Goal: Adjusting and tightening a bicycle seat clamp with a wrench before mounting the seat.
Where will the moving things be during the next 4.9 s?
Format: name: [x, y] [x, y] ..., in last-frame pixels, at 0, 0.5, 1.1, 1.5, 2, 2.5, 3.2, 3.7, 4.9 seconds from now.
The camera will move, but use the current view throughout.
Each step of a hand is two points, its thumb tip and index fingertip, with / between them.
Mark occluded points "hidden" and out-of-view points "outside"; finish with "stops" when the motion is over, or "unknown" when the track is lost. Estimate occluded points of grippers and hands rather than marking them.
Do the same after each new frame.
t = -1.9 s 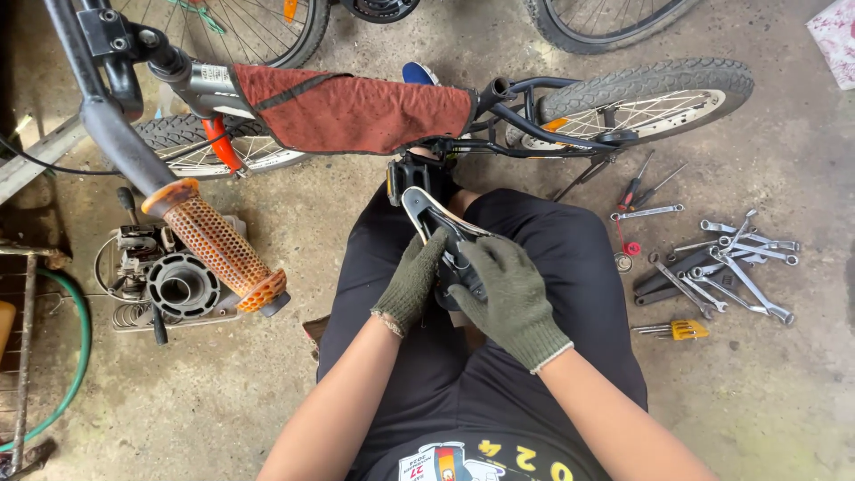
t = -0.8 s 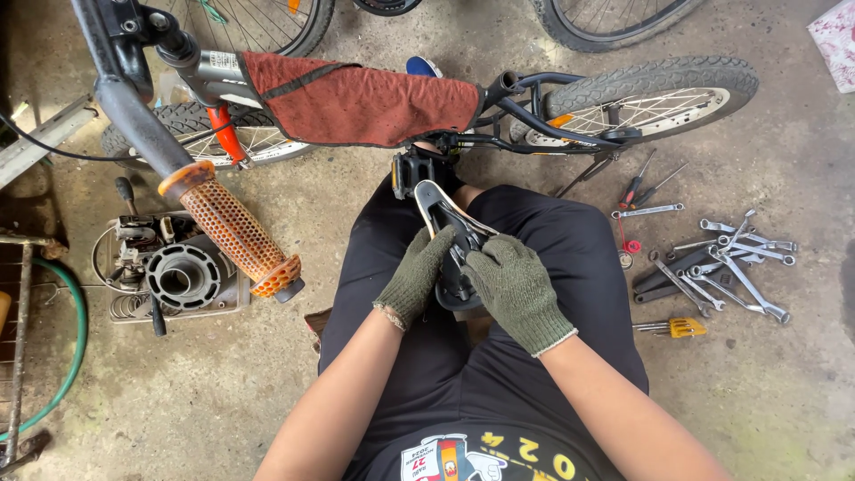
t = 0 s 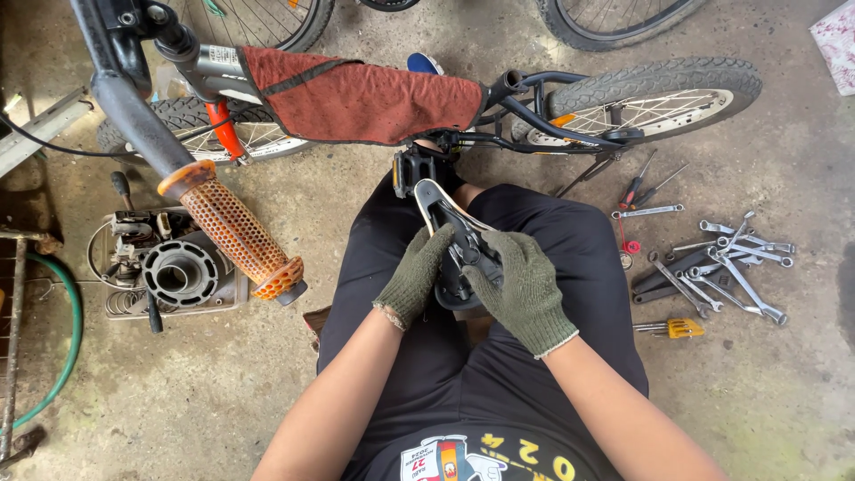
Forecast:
left hand: [463, 228]/[454, 229] [468, 233]/[461, 231] [441, 221]/[440, 214] [450, 194]/[435, 206] [440, 205]/[432, 209] [430, 218]/[431, 214] [443, 223]/[440, 216] [430, 216]/[437, 214] [414, 215]/[429, 215]
right hand: [465, 259]/[480, 228] [454, 252]/[479, 227] [454, 258]/[472, 233] [457, 266]/[473, 237] [457, 267]/[475, 236] [453, 274]/[470, 246] [445, 264]/[474, 231] [441, 281]/[466, 230] [489, 288]/[469, 254]

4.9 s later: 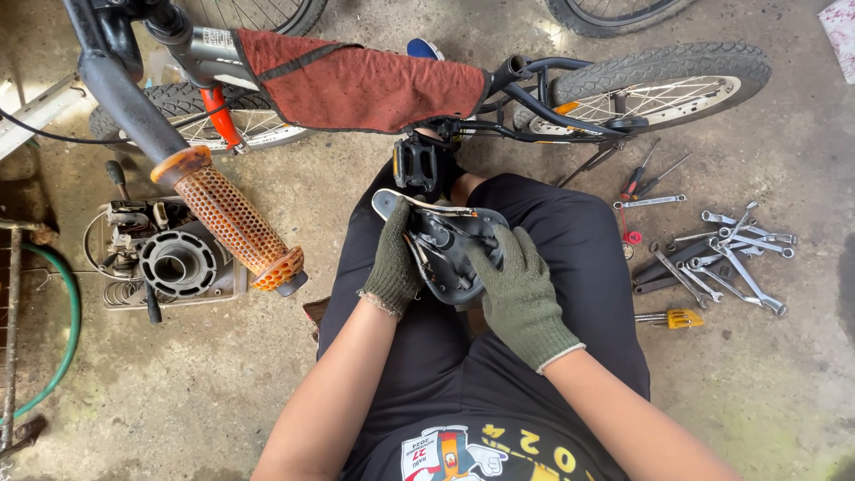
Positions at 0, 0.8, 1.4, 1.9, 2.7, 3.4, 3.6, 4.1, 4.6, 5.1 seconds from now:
black bicycle saddle: [448, 247] [447, 245] [451, 249] [447, 248] [452, 247] [454, 261] [442, 260] [434, 261] stops
left hand: [412, 205]/[427, 204] [409, 204]/[429, 206] [402, 203]/[419, 202] [395, 205]/[416, 198] [407, 210]/[435, 202] [426, 212]/[451, 220] [421, 219]/[444, 216] [422, 210]/[446, 215] [418, 212]/[442, 215] [413, 208]/[436, 209]
right hand: [487, 279]/[468, 245] [474, 296]/[476, 270] [482, 309]/[459, 268] [468, 305]/[457, 261] [485, 291]/[470, 282] [480, 260]/[492, 222] [426, 288]/[433, 248] [428, 243]/[429, 233] [427, 244]/[434, 229] [424, 244]/[434, 225]

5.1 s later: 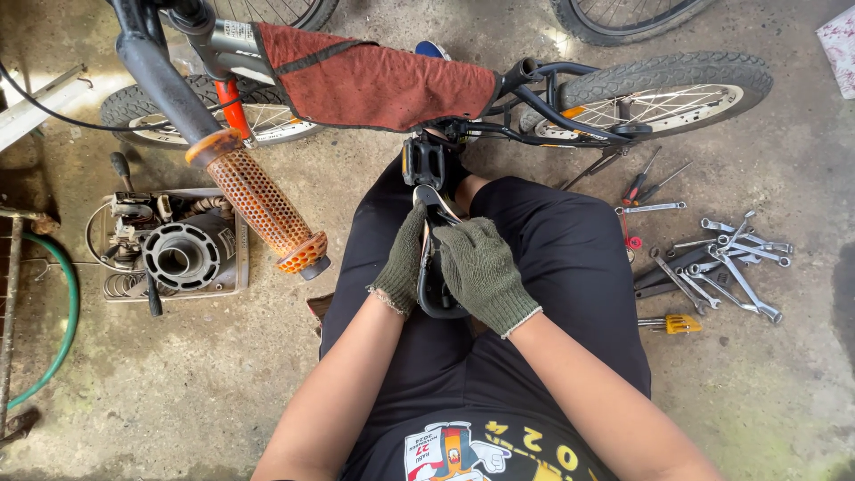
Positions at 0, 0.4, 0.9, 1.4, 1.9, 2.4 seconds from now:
black bicycle saddle: [438, 257] [437, 250] [441, 245] [437, 244] [445, 251] [563, 161]
left hand: [420, 208]/[442, 209] [415, 204]/[435, 203] [402, 209]/[426, 208] [383, 215]/[413, 212] [383, 208]/[419, 206] [410, 198]/[444, 202]
right hand: [431, 242]/[442, 224] [432, 258]/[446, 215] [440, 254]/[473, 218] [442, 254]/[469, 217] [485, 268]/[477, 263] [613, 205]/[600, 190]

